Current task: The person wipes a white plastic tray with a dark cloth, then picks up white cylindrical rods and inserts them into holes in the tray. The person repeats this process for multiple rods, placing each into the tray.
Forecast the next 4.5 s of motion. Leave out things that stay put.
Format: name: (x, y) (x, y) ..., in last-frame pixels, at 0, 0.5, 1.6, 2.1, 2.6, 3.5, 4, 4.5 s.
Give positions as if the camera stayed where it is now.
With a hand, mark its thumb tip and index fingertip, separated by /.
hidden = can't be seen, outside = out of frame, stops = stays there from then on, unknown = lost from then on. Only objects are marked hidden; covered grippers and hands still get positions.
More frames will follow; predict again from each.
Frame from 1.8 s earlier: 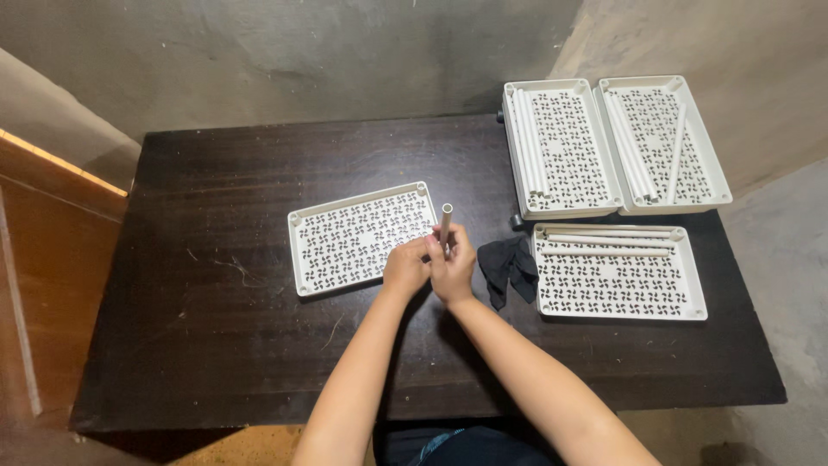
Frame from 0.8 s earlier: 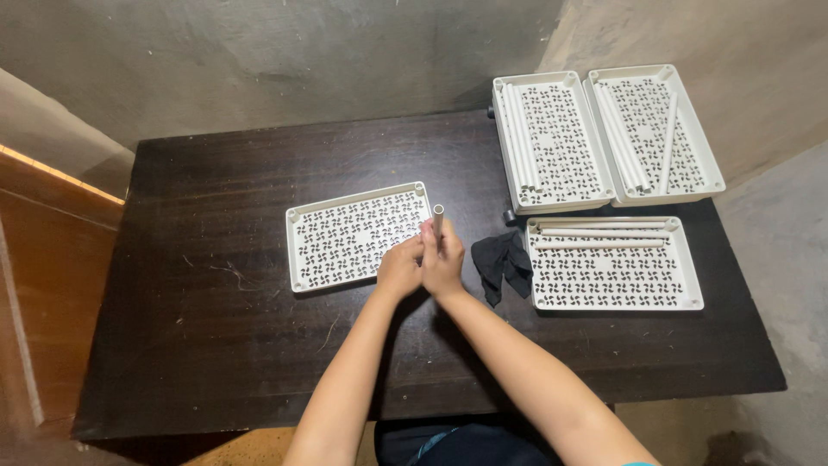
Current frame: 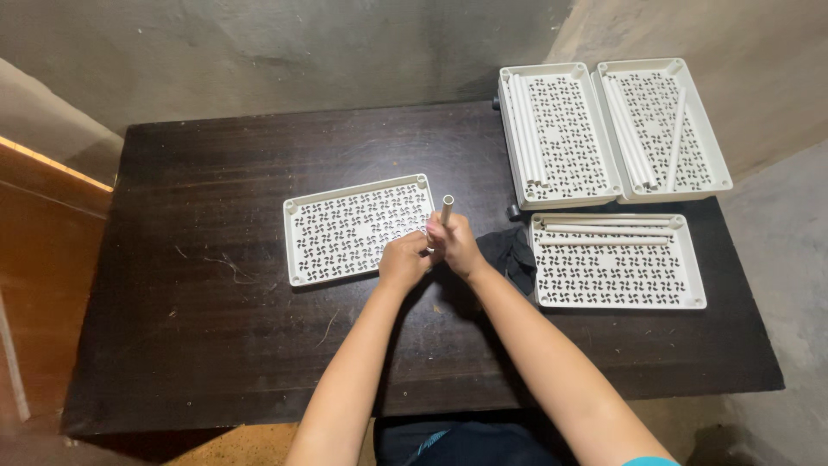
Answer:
white perforated plastic tray: (362, 229) (363, 230) (384, 222) stops
white cylindrical rod: (444, 227) (442, 227) (414, 114) stops
white cylindrical rod: (603, 239) (603, 239) (603, 239) (603, 239) (603, 239) (602, 240) (462, 247) (429, 242)
black cloth: (508, 258) (508, 258) (508, 258) (508, 258) (508, 258) (508, 258) (508, 258) (486, 256)
left hand: (442, 253)/(436, 245) (439, 256)/(434, 235) (429, 229)/(429, 207) (436, 242)/(422, 200) (474, 239)/(472, 213) (524, 242)/(537, 235) (448, 254)/(451, 243) (417, 253)/(416, 242)
right hand: (425, 222)/(435, 237) (429, 246)/(439, 238) (428, 228)/(434, 207) (428, 232)/(431, 214) (473, 235)/(475, 225) (602, 249)/(607, 236) (518, 251)/(522, 222) (488, 259)/(483, 244)

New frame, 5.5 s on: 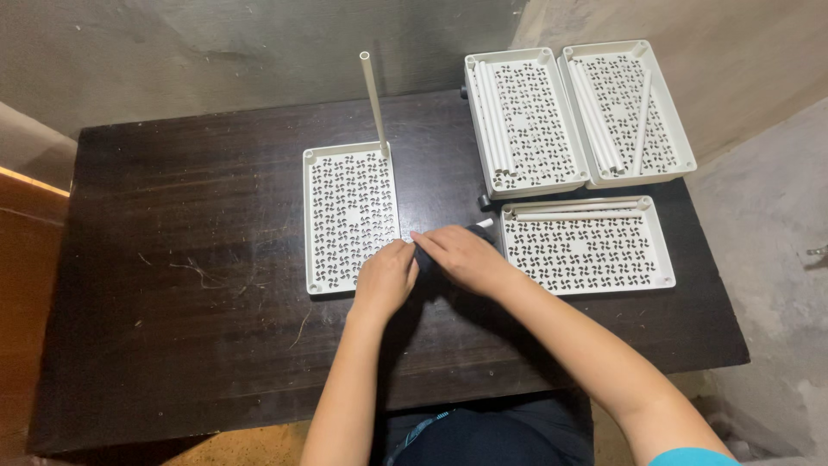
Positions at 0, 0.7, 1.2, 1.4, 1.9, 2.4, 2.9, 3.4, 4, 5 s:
black cloth: (450, 254) (475, 228) (476, 223) (442, 249) (444, 253) (447, 237) (443, 251) (447, 257) (454, 255) (498, 235)
left hand: (416, 257)/(411, 251) (405, 254)/(403, 250) (405, 254)/(401, 251) (412, 250)/(409, 245) (415, 252)/(411, 250) (411, 249)/(407, 245) (425, 253)/(423, 244) (429, 256)/(427, 248) (429, 250)/(428, 240) (421, 256)/(419, 246)
right hand: (442, 252)/(415, 230) (457, 247)/(446, 232) (476, 231)/(460, 205) (441, 258)/(423, 232) (447, 248)/(429, 227) (456, 243)/(439, 225) (447, 263)/(432, 233) (446, 264)/(439, 234) (455, 257)/(449, 229) (491, 248)/(490, 216)

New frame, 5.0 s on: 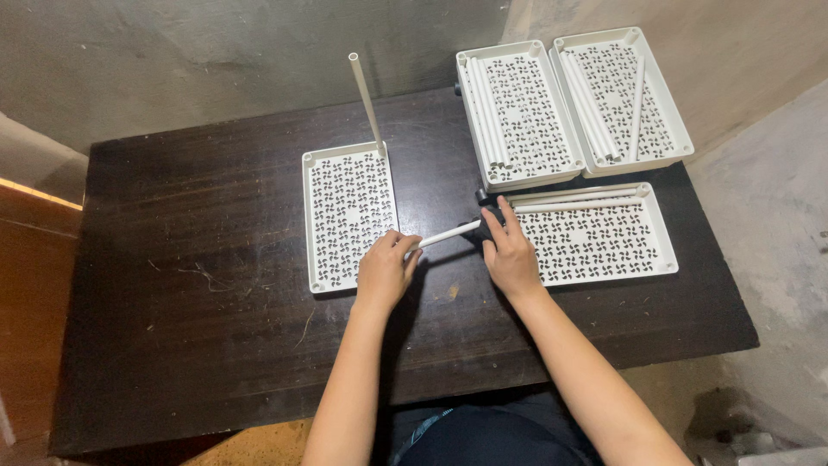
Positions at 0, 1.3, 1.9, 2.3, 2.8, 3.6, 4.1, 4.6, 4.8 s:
white cylindrical rod: (428, 241) (445, 245) (453, 244) (459, 243) (474, 251) (455, 241) (450, 241) (456, 241) (458, 249)
black cloth: (490, 225) (449, 249) (454, 247) (476, 248) (476, 250) (437, 249) (438, 233) (448, 237) (449, 236)
left hand: (420, 251)/(417, 242) (427, 258)/(427, 247) (447, 268)/(444, 233) (470, 267)/(468, 235) (471, 262)/(454, 251) (441, 258)/(412, 253) (442, 232)/(412, 247) (446, 233)/(428, 249) (445, 233)/(432, 228)
right hand: (489, 241)/(486, 210) (450, 264)/(438, 230) (464, 259)/(458, 230) (470, 256)/(473, 197) (480, 262)/(473, 227) (499, 244)/(503, 230) (492, 244)/(497, 230) (503, 246)/(508, 229) (501, 246)/(511, 233)

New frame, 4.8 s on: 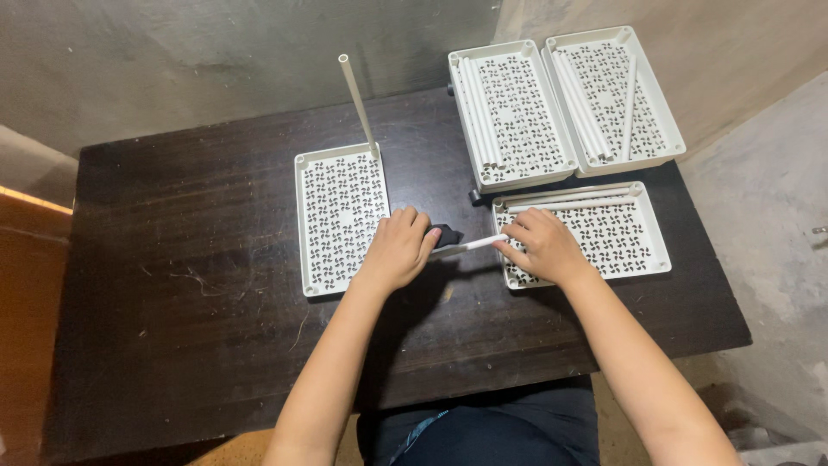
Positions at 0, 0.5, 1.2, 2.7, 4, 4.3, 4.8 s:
white cylindrical rod: (452, 250) (448, 246) (435, 245) (448, 247) (425, 240) (420, 256) (414, 254)
black cloth: (441, 237) (443, 246) (425, 247) (434, 248) (436, 238) (453, 255) (467, 254)
left hand: (438, 233)/(425, 229) (450, 255)/(435, 240) (433, 252)/(416, 248) (436, 256)/(422, 248) (437, 240)/(426, 237) (449, 258)/(445, 251) (463, 251)/(458, 249)
right hand: (494, 246)/(504, 233) (480, 249)/(492, 239) (480, 246)/(492, 236) (492, 250)/(505, 244) (486, 245)/(493, 236) (480, 259)/(487, 251) (474, 258)/(480, 248)

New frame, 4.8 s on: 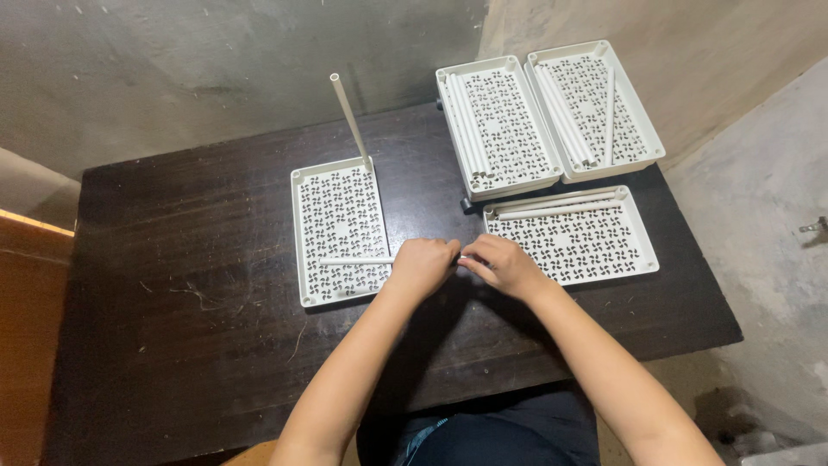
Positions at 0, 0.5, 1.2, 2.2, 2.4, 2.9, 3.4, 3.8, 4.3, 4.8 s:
white cylindrical rod: (404, 260) (403, 261) (411, 251) (416, 258) (429, 257) (432, 241) (427, 249) (446, 248) (491, 238) (434, 249)
black cloth: (455, 259) (458, 256) (461, 252) (466, 259) (466, 258) (448, 244) (468, 251) (463, 248) (463, 251) (492, 240)
left hand: (452, 256)/(447, 254) (458, 258)/(451, 257) (455, 250)/(449, 251) (462, 268)/(454, 260) (455, 264)/(447, 255) (432, 249)/(424, 244) (448, 253)/(448, 251) (441, 265)/(419, 244) (447, 261)/(437, 258) (422, 261)/(405, 262)
right hand: (462, 262)/(467, 252) (465, 268)/(469, 261) (470, 259)/(474, 249) (474, 264)/(476, 253) (486, 256)/(489, 243) (487, 255)/(492, 247) (470, 267)/(456, 220) (483, 258)/(466, 224) (473, 256)/(472, 237) (507, 238)/(502, 222)

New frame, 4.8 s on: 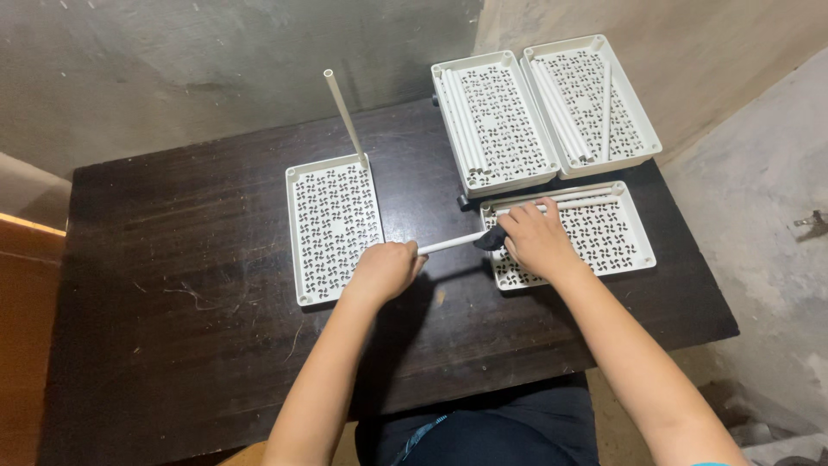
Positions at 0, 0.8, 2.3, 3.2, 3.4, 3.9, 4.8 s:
white cylindrical rod: (436, 246) (404, 237) (447, 242) (469, 241) (459, 238) (462, 240) (458, 252)
black cloth: (494, 237) (516, 212) (495, 224) (463, 251) (491, 227) (474, 239) (472, 247)
left hand: (424, 257)/(407, 259) (425, 238)/(406, 239) (446, 252)/(436, 251) (464, 252)/(455, 245) (452, 250)/(440, 251) (455, 251)/(447, 248) (452, 266)/(445, 264)
right hand: (509, 235)/(505, 219) (527, 223)/(527, 201) (499, 228)/(498, 205) (470, 254)/(463, 230) (500, 231)/(493, 213) (478, 242)/(473, 225) (478, 250)/(468, 229)

